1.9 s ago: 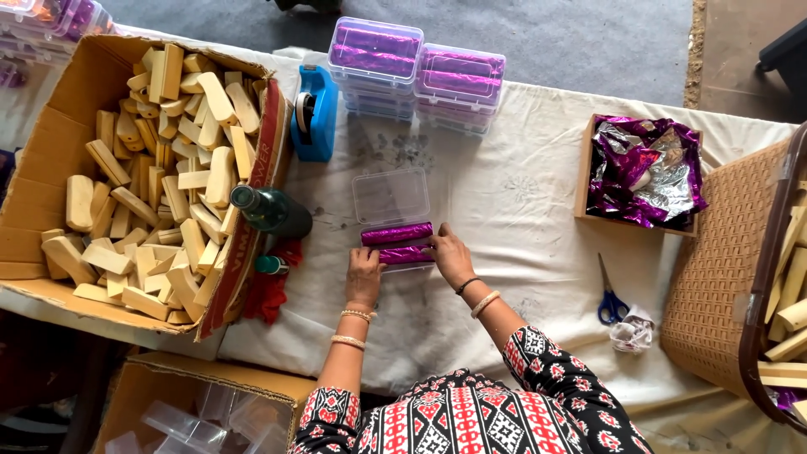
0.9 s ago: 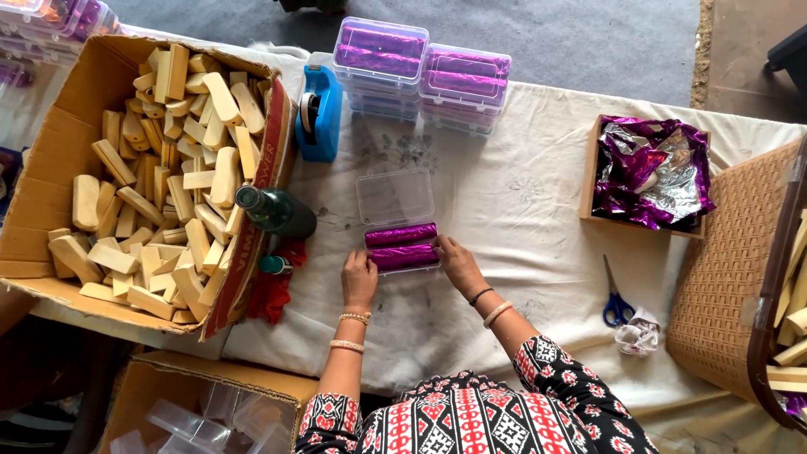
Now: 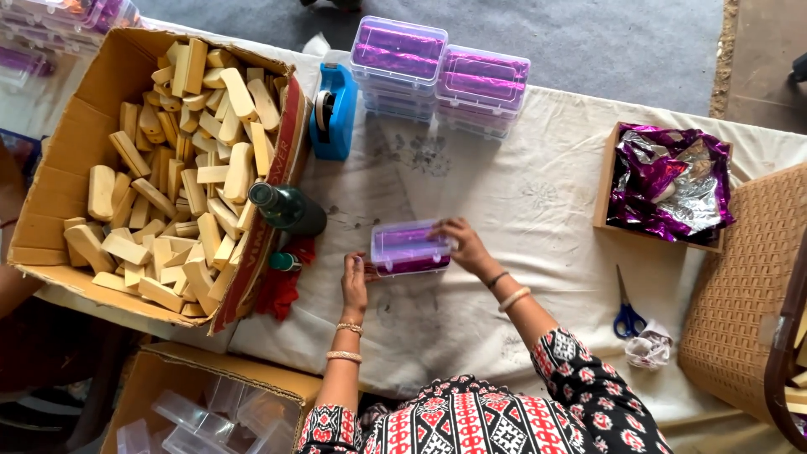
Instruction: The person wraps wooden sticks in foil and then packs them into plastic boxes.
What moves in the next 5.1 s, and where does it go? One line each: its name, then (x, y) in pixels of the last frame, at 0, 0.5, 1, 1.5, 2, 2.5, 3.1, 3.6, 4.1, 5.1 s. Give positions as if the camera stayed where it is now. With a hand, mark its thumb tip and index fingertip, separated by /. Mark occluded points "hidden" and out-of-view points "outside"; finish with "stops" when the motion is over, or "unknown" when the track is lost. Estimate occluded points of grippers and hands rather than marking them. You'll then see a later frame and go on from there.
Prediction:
clear plastic box with hinged lid: (410, 248) (411, 252) (413, 255) (435, 263) (463, 267) (488, 124) (492, 87) stops
left hand: (360, 258)/(365, 252) (380, 266)/(375, 261) (384, 271)/(377, 264) (410, 284)/(396, 269) (429, 273)/(422, 255) (445, 136)/(441, 116) (455, 101)/(442, 102) (476, 209)/(470, 200) (498, 384)/(524, 366) (484, 351)/(496, 347)
right hand: (436, 248)/(430, 233) (436, 281)/(426, 263) (442, 276)/(428, 263) (423, 304)/(431, 289) (488, 285)/(493, 269) (536, 306)/(543, 289) (539, 305)/(542, 289) (538, 303)/(541, 289) (534, 301)/(538, 290) (576, 342)/(578, 335)

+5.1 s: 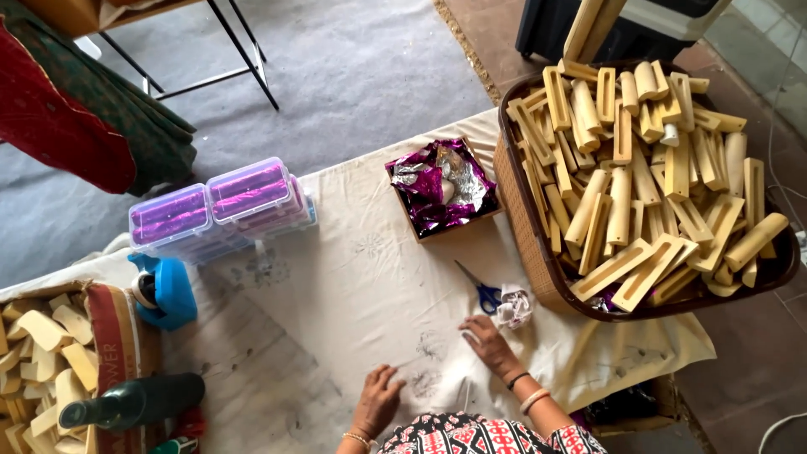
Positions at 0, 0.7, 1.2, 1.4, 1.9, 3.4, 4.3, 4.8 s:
purple and silver foil sheet: hidden hidden hidden hidden (423, 174) (371, 258) (451, 300) (449, 272)
blue-handled scissors: (483, 291) (483, 291) (483, 291) (483, 291) (483, 291) (483, 291) (483, 291) (484, 274)
left hand: (396, 394)/(403, 384) (382, 389)/(387, 377) (387, 322)/(391, 312) (406, 248)/(411, 237) (436, 187)/(443, 171) (357, 259)/(359, 253) (455, 330)/(457, 304) (460, 314)/(465, 286)
right hand: (463, 336)/(461, 329) (469, 215)/(467, 209) (452, 197)/(454, 175) (448, 206)/(452, 179) (448, 203)/(461, 177) (443, 221)/(438, 223) (487, 291)/(489, 273) (483, 276)/(487, 258)

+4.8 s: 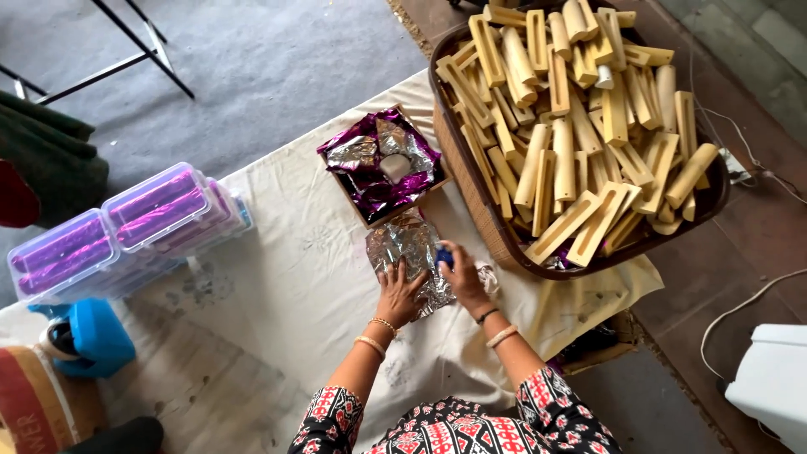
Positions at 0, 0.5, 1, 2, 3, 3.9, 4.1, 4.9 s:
crumpled white cloth: (487, 277) (487, 277) (487, 277) (484, 274) (392, 335) (412, 342) (484, 306) (537, 258)
grooved wooden stick: (532, 164) (532, 164) (560, 155) (399, 316) (393, 313) (363, 291) (361, 298) (363, 302)
left hand: (426, 300)/(427, 271) (411, 314)/(407, 292) (414, 314)/(417, 307) (388, 305)/(402, 292) (385, 302)/(397, 298) (362, 286)/(355, 278) (362, 290)/(352, 278) (536, 193)/(538, 155)
right hand: (442, 259)/(444, 240) (444, 272)/(443, 259) (553, 183)/(570, 158) (487, 277)/(482, 264) (398, 342)/(396, 341) (413, 331)/(418, 338) (489, 287)/(482, 301) (559, 243)/(557, 257)

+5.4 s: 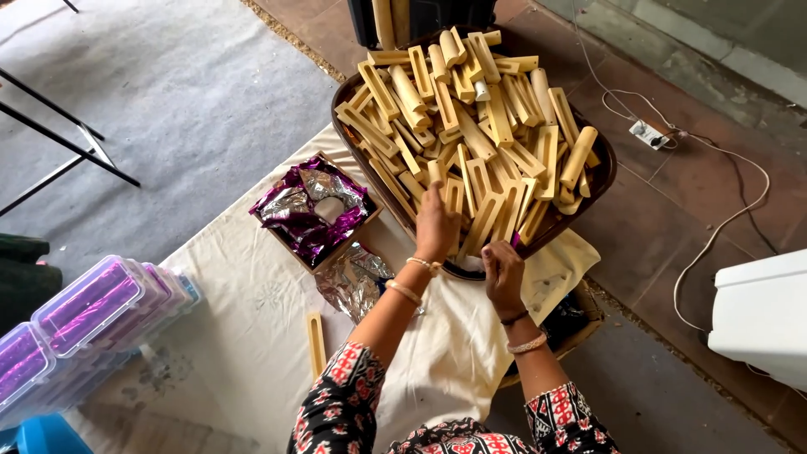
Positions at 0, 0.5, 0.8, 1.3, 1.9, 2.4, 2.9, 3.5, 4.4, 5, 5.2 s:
purple and silver foil sheet: (352, 281) (352, 281) (352, 281) (352, 281) (352, 281) (352, 281) (352, 281) (357, 299) (298, 368) (296, 373) (300, 374)
blue-handled scissors: (381, 280) (381, 280) (381, 280) (381, 280) (381, 280) (387, 279) (412, 275) (436, 272) stops
crumpled white cloth: (472, 264) (421, 254) (370, 335) (413, 288) (472, 292) (474, 298) stops
grooved wooden stick: (317, 344) (317, 344) (317, 344) (317, 344) (325, 333) (325, 333) (382, 283) (383, 299) (328, 347) stops
grooved wooden stick: (436, 180) (418, 295) (369, 309) (341, 367) (321, 326) (320, 328) (378, 280) (378, 297) (319, 344) stops
left hand: (449, 217)/(443, 186) (410, 282)/(416, 265) (351, 323)/(362, 301) (350, 378)/(346, 351) (339, 349)/(330, 325) (338, 347)/(316, 329) (383, 304)/(374, 285) (375, 326)/(370, 302) (326, 367)/(314, 349) (313, 371)/(300, 363) (313, 370)/(300, 362)
right hand: (485, 246)/(489, 262) (421, 265)/(425, 265) (363, 355)/(368, 349) (399, 285)/(407, 285) (416, 315)/(414, 301) (388, 289)/(390, 268) (409, 281)/(405, 267) (404, 281)/(400, 257) (351, 342)/(332, 324) (347, 332)/(335, 323) (348, 330)/(343, 319)

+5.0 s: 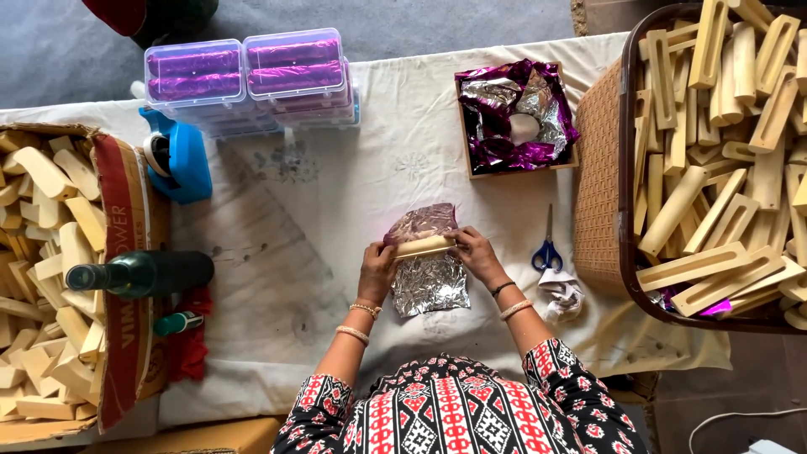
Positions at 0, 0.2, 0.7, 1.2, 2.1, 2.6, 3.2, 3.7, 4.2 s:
right hand: (449, 249)/(444, 233) (449, 247)/(450, 235) (448, 240)/(449, 232) (426, 227)/(425, 202) (434, 254)/(433, 251) (442, 254)/(438, 251) (440, 249)/(431, 232) stops

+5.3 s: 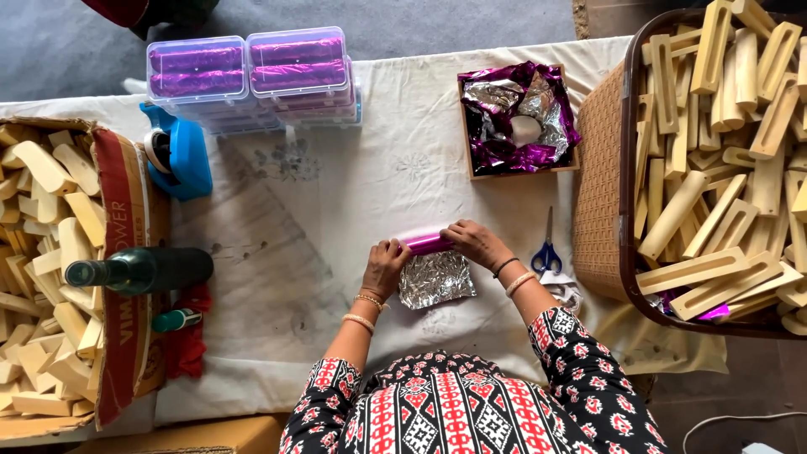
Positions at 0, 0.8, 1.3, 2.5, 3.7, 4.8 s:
right hand: (452, 247)/(445, 236) (449, 249)/(447, 236) (450, 254)/(446, 240) (441, 298)/(441, 294) (439, 258)/(437, 250) (444, 262)/(441, 248)

